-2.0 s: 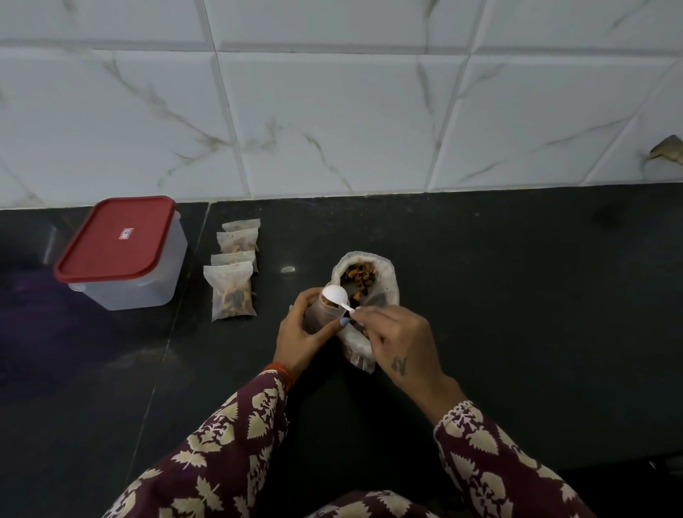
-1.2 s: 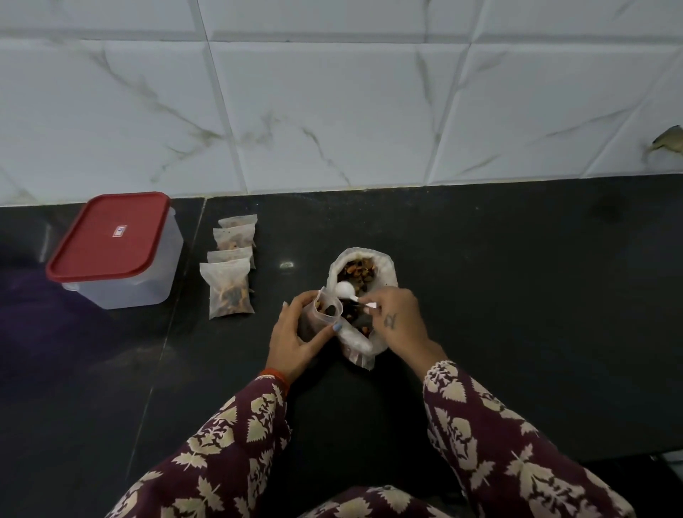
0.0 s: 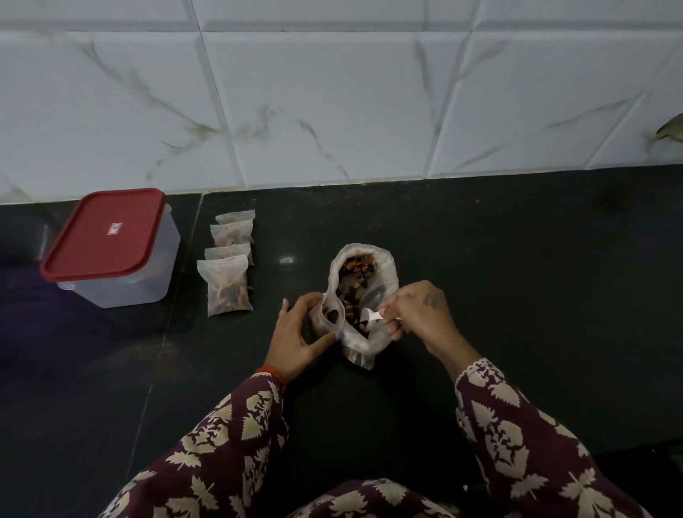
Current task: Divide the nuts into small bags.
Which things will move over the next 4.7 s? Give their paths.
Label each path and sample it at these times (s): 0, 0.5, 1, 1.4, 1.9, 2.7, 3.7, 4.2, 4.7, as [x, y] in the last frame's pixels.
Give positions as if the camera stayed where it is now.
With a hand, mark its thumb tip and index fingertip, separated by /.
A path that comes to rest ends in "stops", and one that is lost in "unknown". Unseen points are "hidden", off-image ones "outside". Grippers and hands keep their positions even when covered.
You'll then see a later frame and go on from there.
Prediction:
white plastic measuring spoon: [376, 316] [361, 311] [368, 304] [375, 293] [339, 306] [335, 294] [369, 314] stops
small translucent bag of nuts: [328, 318] [329, 316] [327, 315] [324, 313] [319, 316] [317, 312] [317, 311] [313, 295] [322, 278]
left hand: [342, 332]/[329, 298] [343, 332]/[329, 297] [343, 328]/[328, 294] [341, 324]/[325, 291] [336, 320]/[320, 288] [334, 320]/[316, 289] [335, 322]/[316, 294] [306, 299]/[303, 279] [300, 262]/[303, 261]
right hand: [389, 311]/[382, 314] [372, 313]/[367, 309] [382, 314]/[376, 307] [392, 300]/[383, 294] [370, 308]/[353, 304] [367, 299]/[352, 292] [370, 313]/[376, 304] [326, 290]/[322, 289] [345, 259]/[339, 254]

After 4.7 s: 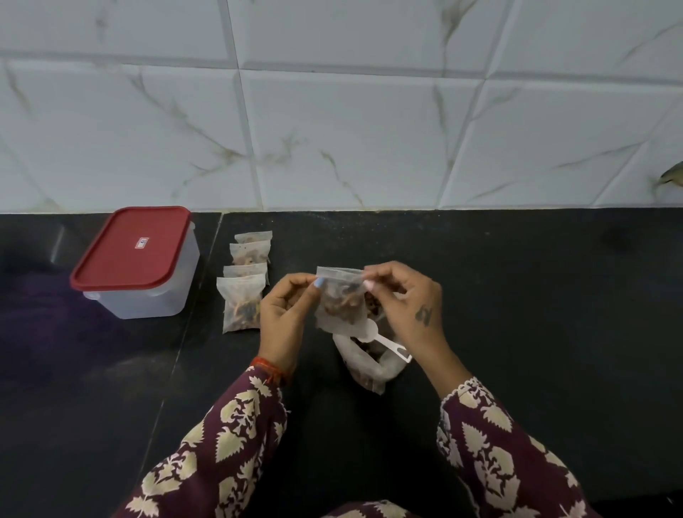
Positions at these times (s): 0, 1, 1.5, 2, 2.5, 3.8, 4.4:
small translucent bag of nuts: [341, 301] [351, 306] [353, 308] [355, 296] [351, 307] stops
left hand: [321, 284]/[324, 284] [335, 276]/[340, 281] [338, 276]/[342, 277] [336, 279]/[343, 270] [335, 276]/[340, 280] [338, 282]/[343, 283] [329, 284]/[345, 283]

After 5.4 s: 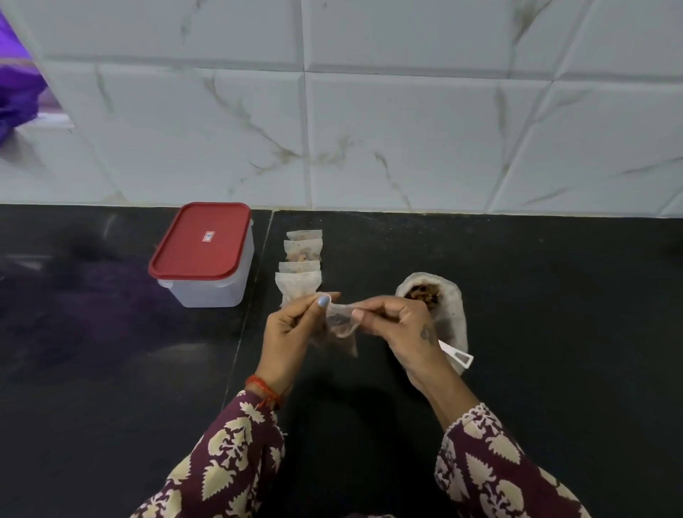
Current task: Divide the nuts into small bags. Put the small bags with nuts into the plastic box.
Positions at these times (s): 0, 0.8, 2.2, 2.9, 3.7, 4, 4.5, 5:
white plastic measuring spoon: [446, 349] [446, 349] [441, 338] [534, 338] stops
small translucent bag of nuts: [337, 328] [298, 324] [294, 319] stops
large plastic bag of nuts: [438, 318] [438, 318] [438, 318] [437, 331] [420, 333] stops
left hand: [325, 304]/[338, 296] [281, 299]/[283, 305] [449, 376]/[421, 313] [465, 348]/[421, 294] [396, 283]/[399, 287] [420, 276]/[413, 282] [421, 269]/[423, 267] [407, 275]/[404, 278]
right hand: [356, 310]/[353, 302] [310, 299]/[313, 300] [441, 336]/[440, 334] [536, 340]/[539, 337] [456, 281]/[455, 279] [440, 275]/[436, 272] [430, 272]/[429, 267] [441, 282]/[441, 278]

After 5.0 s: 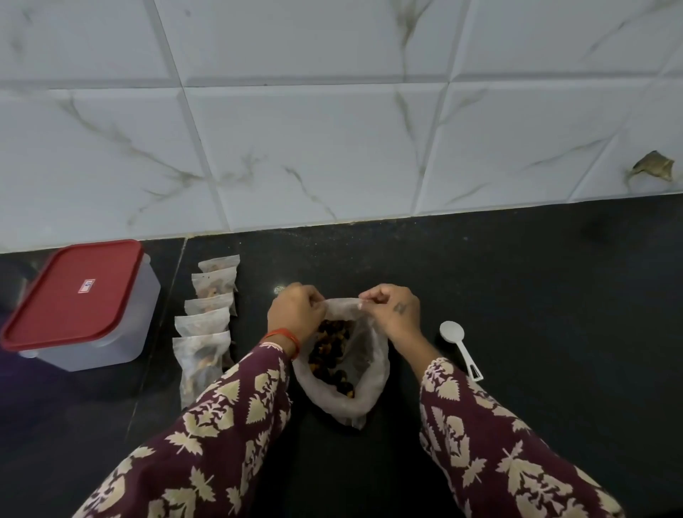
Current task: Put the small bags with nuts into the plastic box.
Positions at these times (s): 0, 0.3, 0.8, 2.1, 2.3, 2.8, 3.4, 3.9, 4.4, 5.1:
large plastic bag of nuts: [343, 360] [343, 356] [342, 354] [342, 354] [345, 353] [346, 350] [347, 346] [348, 338] [345, 335] [349, 332]
left hand: [324, 298]/[322, 301] [319, 298]/[305, 290] [318, 320]/[300, 315] [329, 362]/[309, 354] [300, 330]/[308, 346] [304, 305]/[296, 326] [308, 294]/[313, 289] [306, 283]/[314, 279] [312, 279]/[314, 269] [313, 275]/[314, 274]
right hand: [360, 301]/[360, 297] [370, 303]/[372, 290] [378, 314]/[377, 306] [360, 377]/[373, 373] [387, 338]/[386, 347] [381, 308]/[378, 324] [366, 295]/[366, 297] [366, 289]/[364, 277] [351, 278]/[350, 263] [362, 276]/[358, 270]

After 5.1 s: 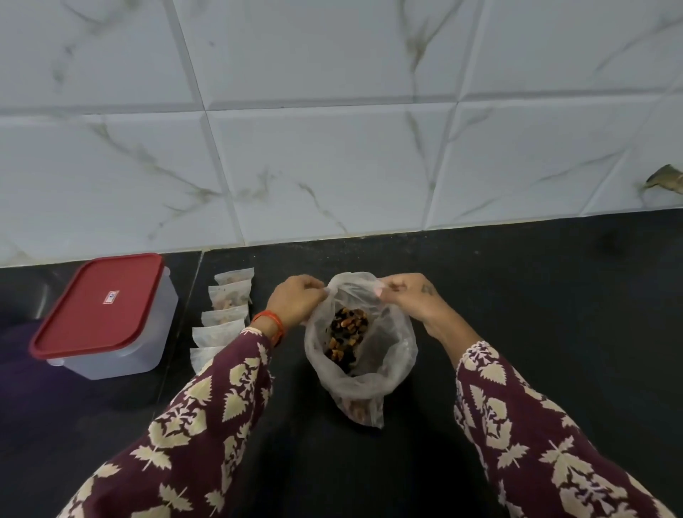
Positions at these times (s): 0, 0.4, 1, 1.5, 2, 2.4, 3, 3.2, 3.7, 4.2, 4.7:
large plastic bag of nuts: [361, 345] [363, 344] [364, 348] [367, 353] [367, 351] [367, 351] [372, 341] [374, 337] [376, 335] [381, 321] [378, 325]
left hand: [327, 288]/[327, 287] [327, 296]/[308, 286] [334, 357]/[324, 340] [343, 369]/[331, 339] [332, 351]/[323, 326] [330, 318]/[330, 320] [331, 290]/[334, 290] [335, 284]/[321, 271] [345, 271]/[337, 260] [343, 247]/[332, 247] [343, 286]/[325, 281]
right hand: [374, 289]/[371, 283] [382, 288]/[386, 285] [402, 338]/[398, 332] [393, 372]/[393, 359] [398, 359]/[406, 348] [401, 322]/[399, 323] [394, 287]/[395, 284] [405, 271]/[408, 272] [388, 270]/[387, 257] [411, 248]/[410, 237] [422, 274]/[430, 265]

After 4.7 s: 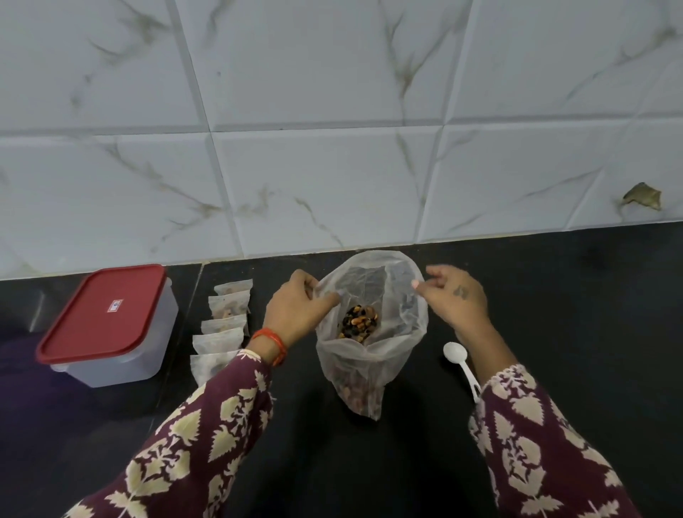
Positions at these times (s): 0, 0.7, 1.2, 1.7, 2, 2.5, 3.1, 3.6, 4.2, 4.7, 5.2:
large plastic bag of nuts: [371, 330] [369, 333] [375, 336] [379, 339] [387, 336] [359, 299] [355, 331] [355, 349] stops
left hand: [338, 293]/[321, 288] [331, 333]/[325, 317] [332, 332]/[331, 309] [374, 269]/[365, 233] [329, 248]/[331, 250] [282, 237]/[293, 233] [293, 380]/[299, 359] [296, 373]/[296, 379] [341, 400]/[342, 389] [352, 390]/[341, 376] [353, 398]/[347, 370]
right hand: [412, 281]/[419, 273] [414, 339]/[415, 331] [390, 360]/[391, 346] [386, 362]/[410, 344] [469, 340]/[474, 320] [448, 271]/[436, 263] [430, 374]/[427, 369] [431, 379]/[435, 377] [365, 381]/[365, 390] [367, 381]/[367, 390] [363, 375]/[366, 383]

